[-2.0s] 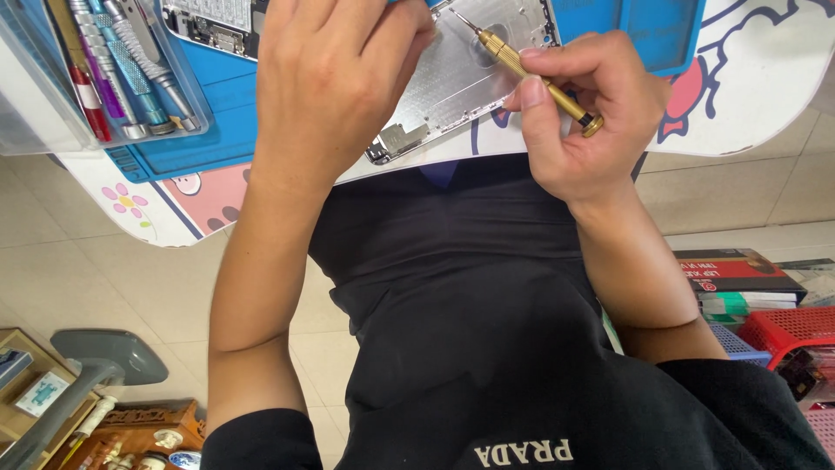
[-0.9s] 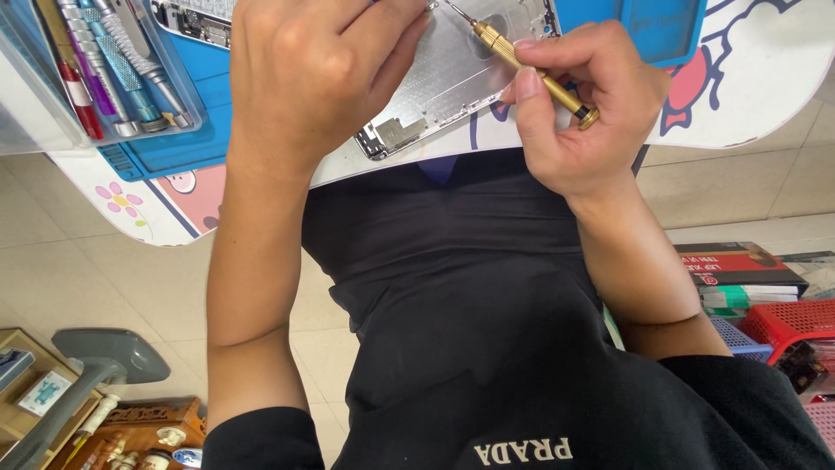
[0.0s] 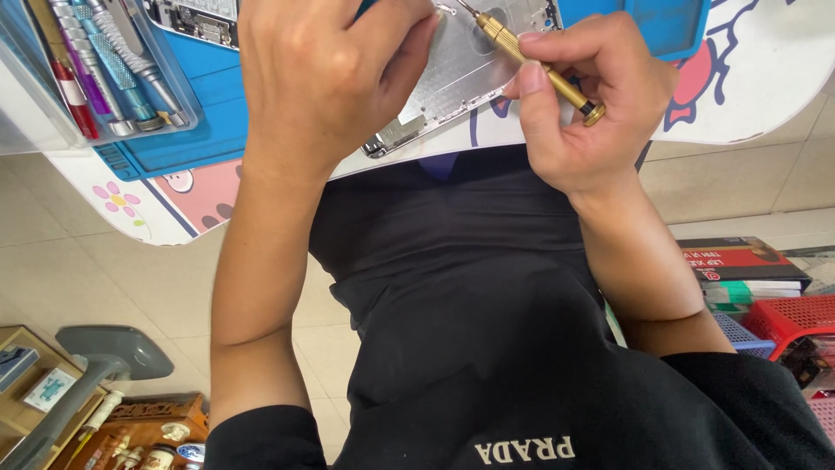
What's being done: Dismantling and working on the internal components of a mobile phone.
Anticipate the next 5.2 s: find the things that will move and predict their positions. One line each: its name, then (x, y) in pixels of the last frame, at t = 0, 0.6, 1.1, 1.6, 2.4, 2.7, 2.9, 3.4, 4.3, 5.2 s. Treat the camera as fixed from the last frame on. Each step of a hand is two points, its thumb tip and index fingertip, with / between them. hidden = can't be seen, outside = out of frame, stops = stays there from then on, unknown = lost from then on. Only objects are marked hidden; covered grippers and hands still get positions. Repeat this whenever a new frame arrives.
gold precision screwdriver: (534, 63) (570, 46) (563, 48) (563, 46) (550, 50) (534, 56) (529, 59) (515, 60) (513, 62) (497, 68)
left hand: (410, 22)/(410, 20) (406, 28)/(405, 21) (421, 25)/(415, 21) (414, 20)/(399, 17) (404, 6)/(399, 5) (399, 6)/outside outside outside outside outside
right hand: (532, 55)/(541, 45) (576, 45)/(585, 31) (567, 44)/(576, 29) (565, 42)/(574, 36) (557, 48)/(566, 35) (536, 50)/(544, 38) (534, 56)/(535, 51) (516, 63)/(523, 52) (517, 67)/(522, 57) (499, 73)/(497, 59)

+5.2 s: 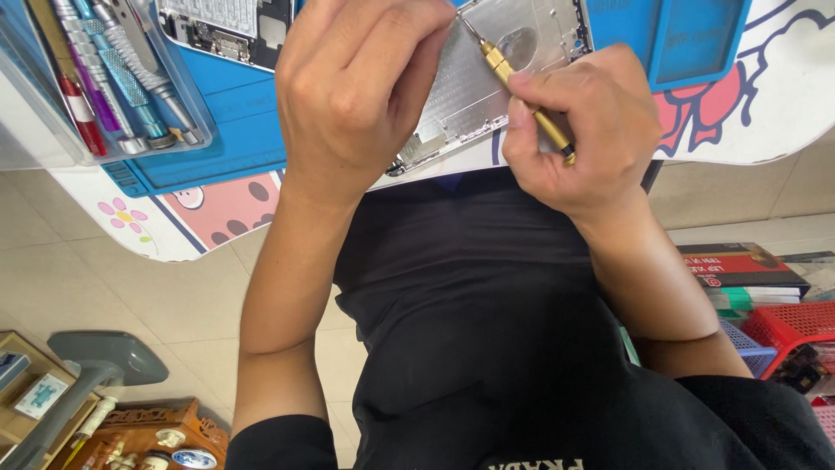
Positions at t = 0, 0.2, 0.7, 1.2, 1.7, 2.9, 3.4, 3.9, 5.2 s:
gold precision screwdriver: (521, 90) (509, 93) (544, 94) (582, 107) (569, 116) (591, 134) (607, 137) (611, 118) (599, 113)
left hand: (435, 20)/(439, 7) (436, 22)/(439, 12) (435, 29)/(438, 25) (460, 106)/(435, 51) (461, 119)/(440, 92) (468, 121)/(448, 107) (471, 127)/(454, 113) (471, 125)/(457, 111) (471, 128)/(450, 110)
right hand: (520, 95)/(522, 83) (506, 93)/(513, 76) (542, 86)/(557, 80) (589, 100)/(593, 84) (574, 111)/(581, 96) (588, 154)/(608, 117) (596, 161)/(616, 128) (649, 151)/(614, 102) (627, 144)/(603, 89)

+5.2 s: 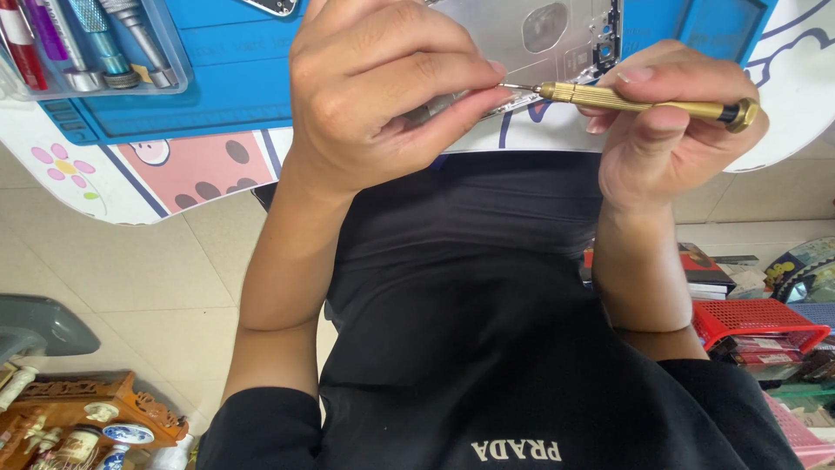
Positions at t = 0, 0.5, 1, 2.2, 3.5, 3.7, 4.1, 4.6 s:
gold precision screwdriver: (633, 102) (639, 103) (637, 107) (614, 83) (591, 62) (595, 62) (606, 62) (605, 67)
left hand: (504, 101)/(490, 76) (493, 94)/(495, 79) (491, 100)/(496, 81) (455, 46)/outside (465, 29)/outside (466, 27)/outside (460, 19)/(470, 0) (481, 13)/(468, 9)
right hand: (661, 137)/(637, 77) (665, 138)/(645, 78) (664, 145)/(642, 82) (610, 94)/(634, 64) (577, 56)/(592, 33) (584, 54)/(599, 30) (596, 55)/(610, 32) (589, 57)/(607, 37)

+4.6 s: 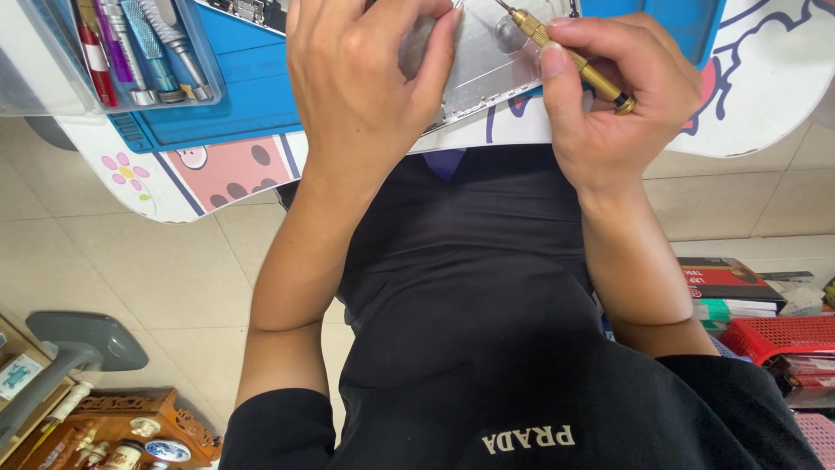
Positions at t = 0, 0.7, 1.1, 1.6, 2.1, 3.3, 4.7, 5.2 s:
gold precision screwdriver: (568, 56) (555, 66) (552, 66) (553, 63) (545, 62) (545, 61) (656, 88) (668, 88)
left hand: (450, 18)/(437, 14) (452, 17)/outside (454, 11)/outside (445, 4)/outside (443, 3)/outside (433, 13)/outside (430, 12)/outside (429, 5)/outside
right hand: (553, 49)/(566, 29) (546, 58)/(551, 41) (542, 58)/(549, 50) (543, 55)/(546, 43) (533, 53)/(540, 30) (536, 56)/(543, 36) (643, 78)/(654, 57) (658, 79)/(668, 62)

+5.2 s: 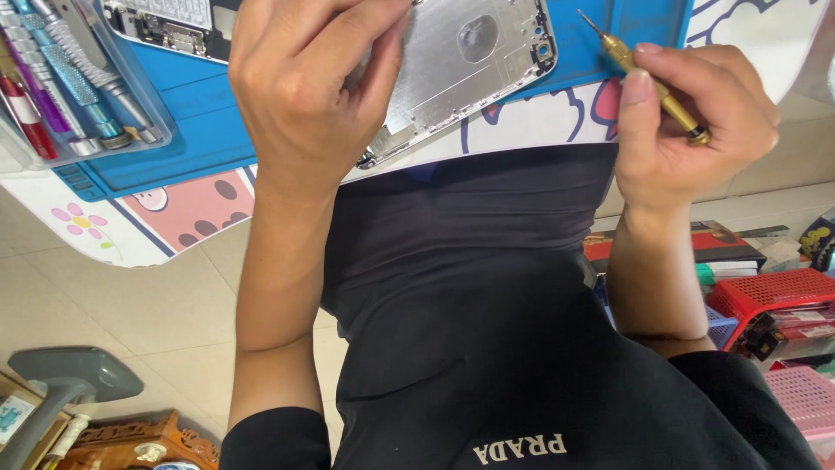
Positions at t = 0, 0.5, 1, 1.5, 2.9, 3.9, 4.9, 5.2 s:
gold precision screwdriver: (647, 81) (520, 104) (545, 106) (539, 84) (516, 57) (566, 72) (659, 39) (666, 33)
left hand: (384, 21)/outside (388, 21)/outside outside outside (402, 2)/outside (402, 3)/outside (396, 15)/(400, 2) (393, 15)/(398, 1)
right hand: (636, 72)/(645, 54) (512, 94)/(511, 69) (528, 91)/(535, 71) (524, 74)/(531, 59) (503, 47)/(509, 25) (545, 62)/(559, 37) (640, 34)/(668, 20) (645, 35)/(666, 17)

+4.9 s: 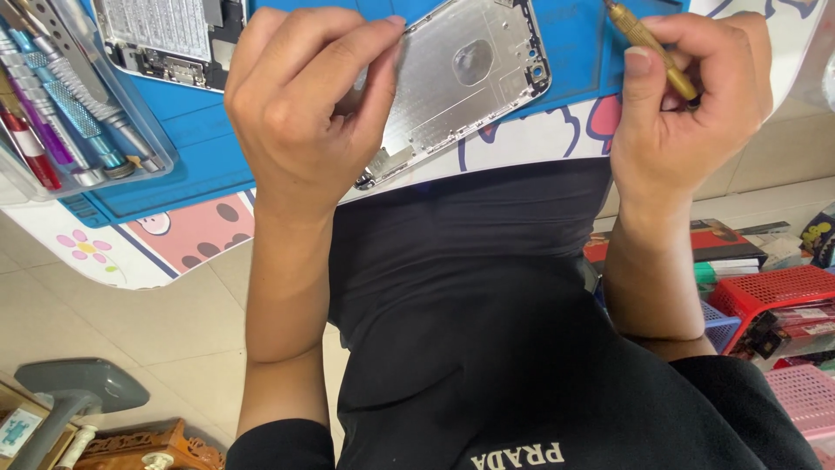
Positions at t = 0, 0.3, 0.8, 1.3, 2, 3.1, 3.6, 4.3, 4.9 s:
gold precision screwdriver: (648, 48) (655, 43) (646, 45) (653, 50) (653, 55) (505, 89) (499, 85) (494, 81) (490, 86)
right hand: (630, 44)/(657, 29) (635, 45)/(655, 27) (627, 55)/(644, 32) (632, 49)/(646, 31) (630, 62)/(640, 35) (500, 85)/(502, 59) (489, 81)/(490, 55) (486, 76)/(487, 50) (482, 79)/(503, 42)

